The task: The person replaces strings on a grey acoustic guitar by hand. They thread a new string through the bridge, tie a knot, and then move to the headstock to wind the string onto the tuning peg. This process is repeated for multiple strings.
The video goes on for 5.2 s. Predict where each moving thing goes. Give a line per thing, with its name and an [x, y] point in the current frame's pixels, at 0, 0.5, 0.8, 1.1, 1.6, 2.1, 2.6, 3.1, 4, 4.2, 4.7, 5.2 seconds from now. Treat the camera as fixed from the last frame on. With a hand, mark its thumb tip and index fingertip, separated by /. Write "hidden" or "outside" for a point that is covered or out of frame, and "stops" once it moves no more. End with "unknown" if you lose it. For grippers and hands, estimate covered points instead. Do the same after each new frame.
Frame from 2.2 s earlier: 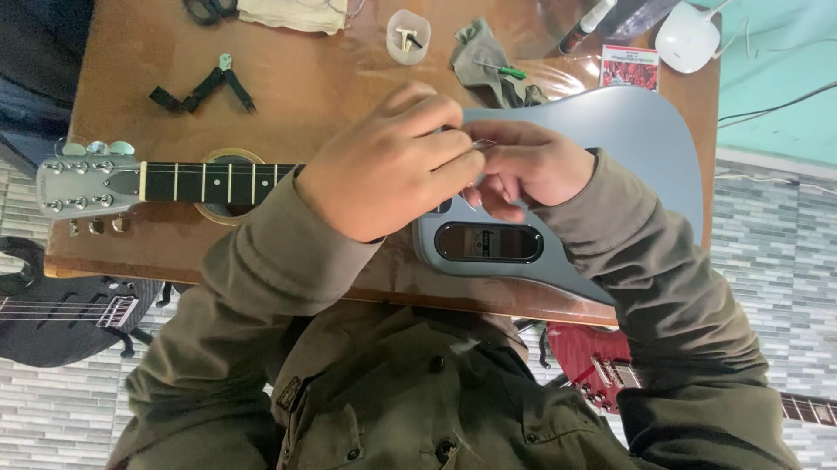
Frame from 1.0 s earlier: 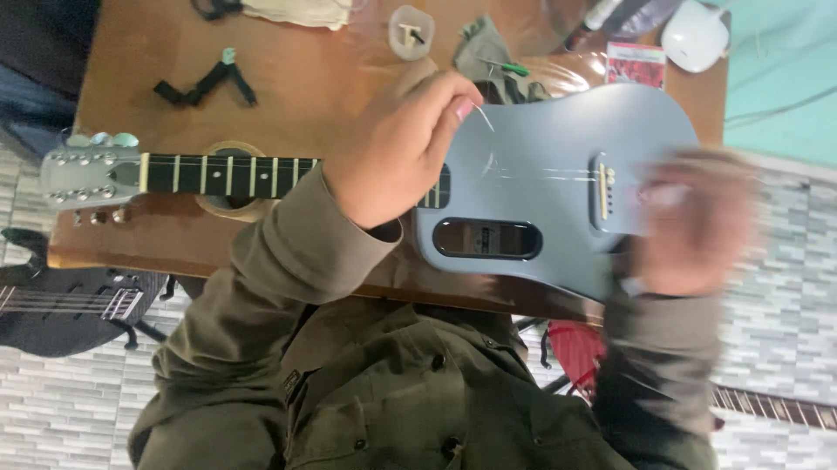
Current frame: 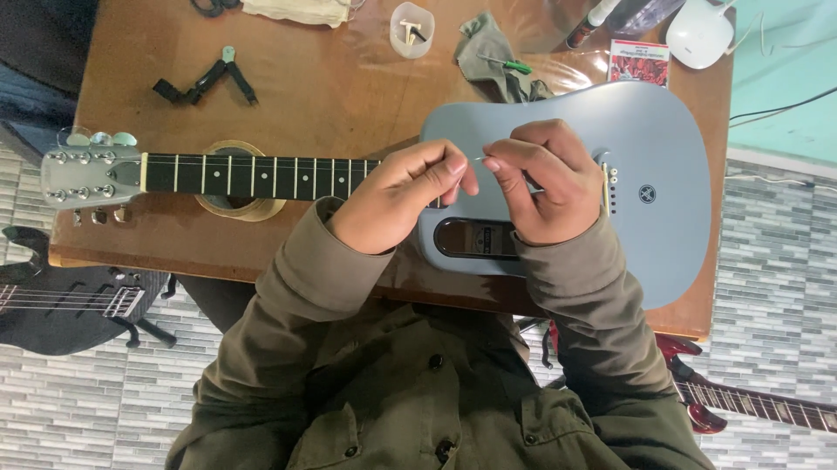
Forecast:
thin metal guitar string: [477, 161] [472, 194] [477, 207] [477, 216] [416, 201] [471, 200] [411, 194] [450, 199] [420, 199] [432, 198] [458, 205] [439, 195]
left hand: [458, 157]/[474, 189] [471, 179]/[482, 188] [475, 203]/[488, 211] [460, 234]/[473, 248] [368, 179]/[381, 194] [455, 224]/[463, 215] [357, 169]/[363, 181] [436, 205]/[441, 198] [386, 178]/[394, 182] [409, 186]/[419, 186] [441, 208]/[446, 211] [421, 190]/[430, 202]
right hand: [494, 150]/[487, 154] [499, 180]/[494, 159] [499, 177]/[485, 155] [520, 140]/[516, 135] [492, 184]/[481, 167] [477, 214]/[489, 213] [480, 178]/[465, 169] [462, 209]/[458, 202] [472, 191]/[463, 190] [460, 207]/[459, 204] [452, 209]/[457, 193] [439, 202]/[436, 208]

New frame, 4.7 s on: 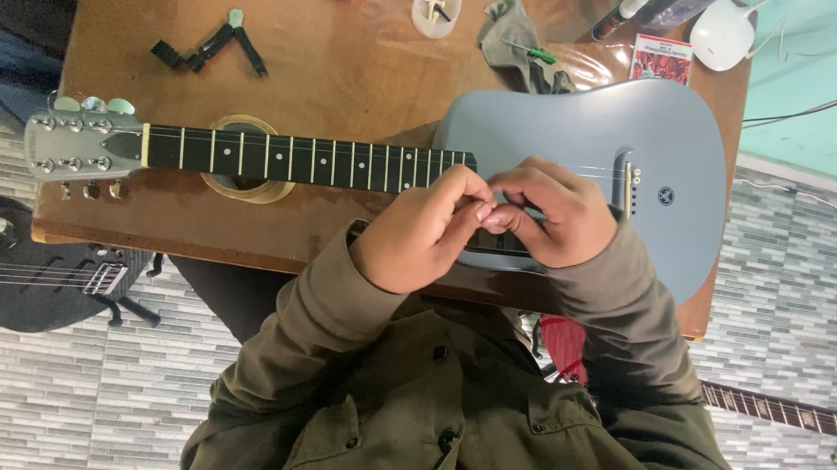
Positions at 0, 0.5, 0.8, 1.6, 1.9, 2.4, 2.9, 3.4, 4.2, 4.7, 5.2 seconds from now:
thin metal guitar string: [493, 202] [478, 192] [482, 182] [474, 177] [480, 185] [483, 187] [473, 195] [470, 184] [463, 166] [466, 178] [464, 180]
left hand: [477, 205]/[481, 208] [461, 186]/[468, 199] [459, 178]/[470, 186] [462, 169]/[469, 158] [458, 175]/[463, 167] [456, 211]/[468, 197] [420, 198]/[421, 215] [421, 177]/[427, 185] [471, 198]/[433, 195] [464, 211]/[458, 184] [444, 193]/[449, 167]
right hand: [485, 206]/[490, 189] [477, 199]/[471, 204] [494, 181]/[478, 190] [489, 179]/[472, 210] [500, 194]/[487, 227] [529, 198]/[522, 224] [503, 200]/[504, 220] [482, 212]/[490, 164] [510, 173]/[496, 171] [499, 176]/[485, 175] [507, 174]/[492, 170]

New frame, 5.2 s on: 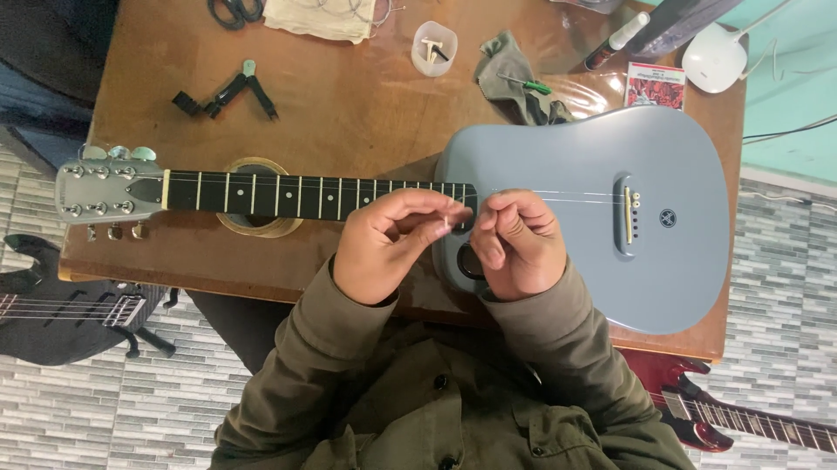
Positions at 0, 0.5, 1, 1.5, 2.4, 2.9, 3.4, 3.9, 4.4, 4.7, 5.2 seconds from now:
thin metal guitar string: [467, 213] [470, 224] [470, 226] [469, 208] [475, 217] [469, 203] [469, 206] [463, 233] [458, 226] [457, 218] [419, 230]
left hand: [447, 227]/[451, 203] [446, 252]/[446, 257] [445, 265]/[455, 245] [466, 236]/[464, 228] [450, 252]/[462, 261] [471, 239]/[460, 190] [443, 232]/[441, 234] [432, 272]/[444, 277] [456, 267]/[458, 270] [459, 261]/[458, 248] [408, 230]/[411, 231]
right hand: [508, 205]/[494, 202] [504, 194]/[489, 189] [493, 199]/[480, 192] [504, 193]/[485, 189] [506, 190]/[495, 183] [506, 192]/[490, 185] [509, 189]/[495, 182] [484, 202]/[470, 197] [488, 202]/[468, 202] [490, 202]/[471, 198] [428, 249]/[417, 239]

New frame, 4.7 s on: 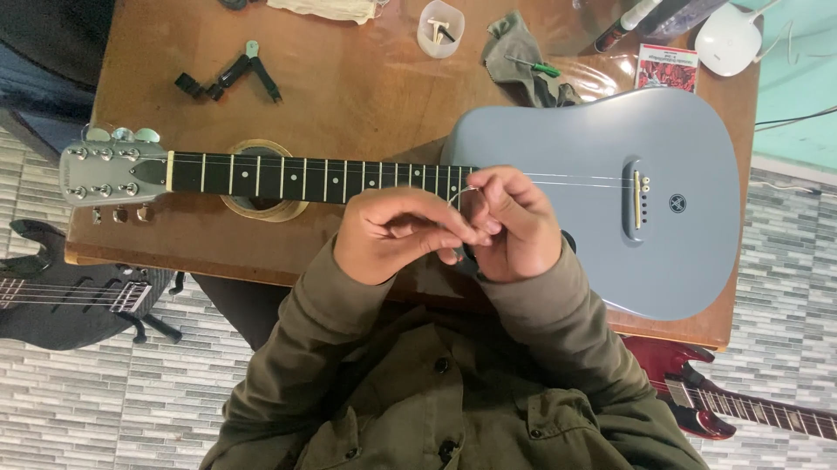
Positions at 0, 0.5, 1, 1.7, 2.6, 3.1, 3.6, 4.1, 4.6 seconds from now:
thin metal guitar string: [463, 200] [424, 212] [459, 189] [446, 198] [432, 192] [372, 184] [298, 63] hidden hidden
left hand: [464, 242]/[464, 229] [413, 213]/[416, 214] [441, 218]/[450, 204] [447, 241]/[444, 232] [413, 202]/[416, 196] [361, 177]/[354, 168] [292, 141]/[258, 106] [284, 160]/[275, 152] [277, 160]/[272, 153]
right hand: [496, 184]/[477, 181] [433, 231]/[423, 220] [495, 184]/[477, 176] [475, 179]/[459, 177] [457, 193]/[457, 181] [384, 183]/[377, 178] [316, 51]/[318, 41] outside outside

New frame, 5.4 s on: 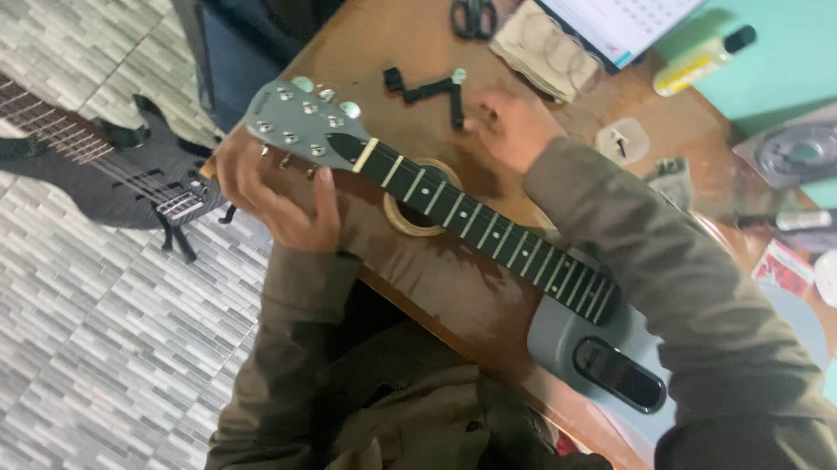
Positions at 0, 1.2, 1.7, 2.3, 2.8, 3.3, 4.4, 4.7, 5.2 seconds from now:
black string winder: [433, 89] [350, 63] [341, 61] [335, 80] [354, 94] [323, 63] [334, 58] [351, 89] [349, 76]
left hand: [325, 168]/[252, 141] [328, 166]/[241, 112] [332, 173]/[242, 94] [338, 181]/[253, 98] [342, 182]/[261, 103] stops
right hand: [471, 124]/[474, 105] [378, 46]/[353, 50] [357, 58]/[340, 54] [360, 65]/[332, 69] [372, 84]/[366, 83] [336, 57]/[322, 56] [343, 62]/[337, 57] [365, 87]/[348, 87] [355, 81]/[342, 83]

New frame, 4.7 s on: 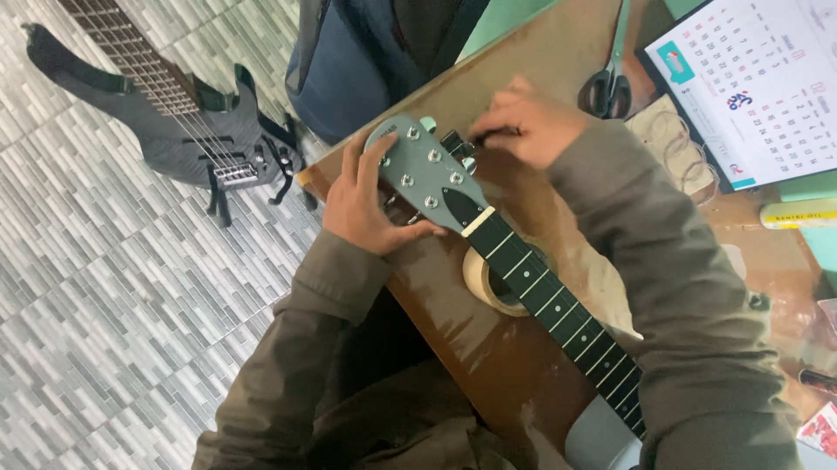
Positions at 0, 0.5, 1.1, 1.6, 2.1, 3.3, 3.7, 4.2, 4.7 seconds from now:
black string winder: [473, 138] [476, 125] [490, 133] [489, 131] [486, 131] [461, 108] [461, 106] [459, 110] [471, 120]
right hand: [486, 139]/[466, 132] [477, 130]/[461, 126] [492, 139]/[478, 135] [495, 133]/[478, 132] [495, 128]/[478, 128] [465, 110]/[451, 105] [471, 102]/[454, 102] [471, 111]/[452, 103] [475, 123]/[456, 114]

